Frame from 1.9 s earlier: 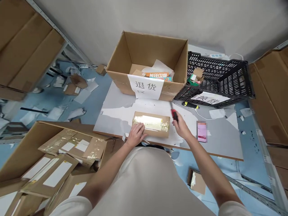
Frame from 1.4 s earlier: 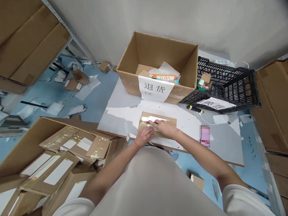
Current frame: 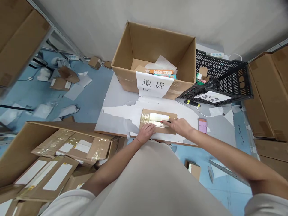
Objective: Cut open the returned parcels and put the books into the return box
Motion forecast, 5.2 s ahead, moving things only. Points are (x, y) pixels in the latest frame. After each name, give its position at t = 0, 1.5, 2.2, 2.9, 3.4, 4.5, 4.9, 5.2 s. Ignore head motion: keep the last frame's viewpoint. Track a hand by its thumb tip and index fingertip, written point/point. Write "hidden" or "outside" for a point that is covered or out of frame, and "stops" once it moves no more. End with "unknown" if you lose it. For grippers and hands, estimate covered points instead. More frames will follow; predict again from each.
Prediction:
small cardboard parcel: (158, 122) (162, 121) (157, 115) (157, 116) (154, 119) (154, 118) stops
red and black utility knife: (166, 122) (184, 136) (170, 127) (169, 141) (177, 124) (179, 128) (182, 133) (193, 138)
left hand: (155, 133)/(157, 128) (156, 131)/(157, 111) (154, 132)/(149, 120) (153, 106)/(151, 98) (145, 123)/(137, 112) (151, 130)/(150, 110) (151, 129)/(150, 110) (149, 131)/(146, 109)
right hand: (173, 125)/(162, 122) (186, 136)/(181, 129) (172, 128)/(169, 125) (171, 139)/(170, 137) (179, 126)/(178, 123) (180, 128)/(177, 122) (182, 135)/(177, 129) (190, 139)/(187, 135)

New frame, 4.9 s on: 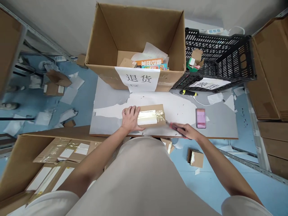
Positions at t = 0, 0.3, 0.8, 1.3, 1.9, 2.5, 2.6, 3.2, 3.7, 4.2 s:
small cardboard parcel: (146, 116) (147, 116) (147, 122) (149, 125) (147, 121) (147, 120) (147, 119) (147, 120) (148, 117) (150, 119)
red and black utility knife: (176, 128) (189, 133) (171, 122) (169, 136) (170, 122) (142, 121) (142, 120) (163, 122) (183, 129) (176, 127)
left hand: (143, 128)/(140, 108) (141, 130)/(136, 107) (131, 121)/(132, 117) (135, 136)/(134, 125) (136, 126)/(129, 116) (140, 131)/(146, 127) (139, 131)/(146, 126) (140, 131)/(145, 126) (144, 129)/(147, 122) (147, 132)/(147, 110)
right hand: (176, 131)/(171, 124) (184, 133)/(182, 129) (166, 127)/(168, 122) (167, 137)/(168, 135) (166, 124)/(169, 122) (146, 125)/(141, 117) (146, 124)/(141, 116) (170, 125)/(162, 119) (185, 133)/(185, 125) (178, 128)/(175, 122)

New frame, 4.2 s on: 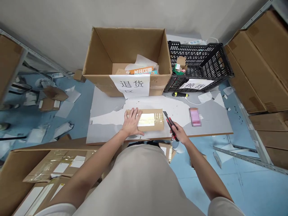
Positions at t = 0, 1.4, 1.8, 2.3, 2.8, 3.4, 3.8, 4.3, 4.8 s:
red and black utility knife: (171, 126) (170, 130) (173, 141) (156, 128) (158, 144) (161, 117) (166, 126) (167, 123) (171, 127)
left hand: (144, 133)/(142, 112) (144, 128)/(140, 109) (145, 128)/(140, 109) (139, 128)/(135, 120) (142, 118)/(136, 104) (130, 127)/(121, 121) (138, 131)/(136, 110) (140, 130)/(136, 109) (140, 130)/(136, 110)
right hand: (173, 126)/(170, 121) (170, 130)/(167, 127) (175, 138)/(172, 137) (159, 125)/(157, 125) (161, 136)/(159, 136) (166, 115)/(165, 114) (167, 126)/(165, 122) (169, 123)/(166, 119) (170, 127)/(167, 124)

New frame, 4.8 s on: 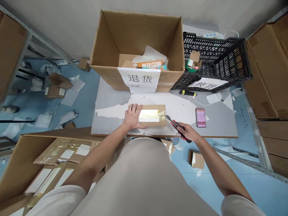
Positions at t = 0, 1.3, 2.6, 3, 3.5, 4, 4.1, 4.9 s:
red and black utility knife: (178, 128) (178, 122) (176, 130) stops
left hand: (144, 127)/(141, 106) (145, 128)/(143, 111) (142, 130)/(145, 123) (149, 126)/(142, 118) (139, 129)/(142, 127) (146, 123)/(145, 123) (144, 123)/(144, 122) (137, 128)/(126, 107)
right hand: (176, 127)/(173, 123) (179, 126)/(180, 120) (156, 99)/(157, 94) (153, 124)/(152, 118) (159, 127)/(155, 123) (152, 122)/(152, 121) (152, 122)/(153, 119) (161, 114)/(158, 106)

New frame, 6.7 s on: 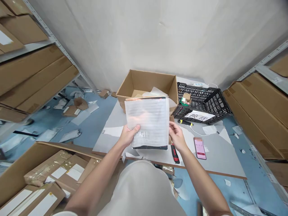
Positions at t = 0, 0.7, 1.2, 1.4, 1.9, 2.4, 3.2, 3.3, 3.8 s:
dark-covered book: (148, 124) (163, 132) (168, 132) (165, 132) (159, 135) (149, 136) (158, 134) (158, 134) (147, 135)
white foam wrapping sleeve: (148, 122) (128, 124) (129, 139) (126, 137) stops
left hand: (140, 126)/(141, 121) (114, 132)/(115, 131) (125, 140)/(121, 138) (132, 143)/(125, 136) (140, 146)/(143, 140) (139, 144)/(149, 145) (143, 147)/(144, 142) (143, 146)/(143, 140) (147, 151)/(151, 152)
right hand: (170, 127)/(168, 123) (173, 138)/(172, 129) (178, 139)/(178, 131) (175, 139)/(176, 130) (181, 119)/(180, 114) (169, 116)/(167, 117) (174, 110)/(172, 111) (177, 109)/(172, 111) (166, 115)/(162, 112)

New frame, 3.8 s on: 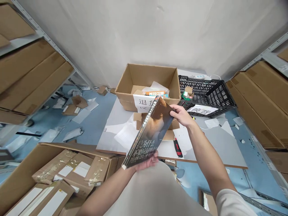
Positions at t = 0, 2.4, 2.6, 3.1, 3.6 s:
small cardboard parcel: (155, 127) (156, 124) (159, 124) outside (186, 201)
dark-covered book: (149, 133) (156, 94) (156, 94) hidden hidden
white foam wrapping sleeve: (127, 134) (134, 120) (135, 121) (197, 170) (197, 200)
left hand: (151, 149)/(154, 151) (143, 137)/(142, 130) (142, 140)/(140, 127) (195, 201)/(199, 187) (196, 190)/(201, 186)
right hand: (169, 112)/(165, 109) (164, 134)/(168, 130) (170, 147)/(177, 140) outside outside/(204, 210)

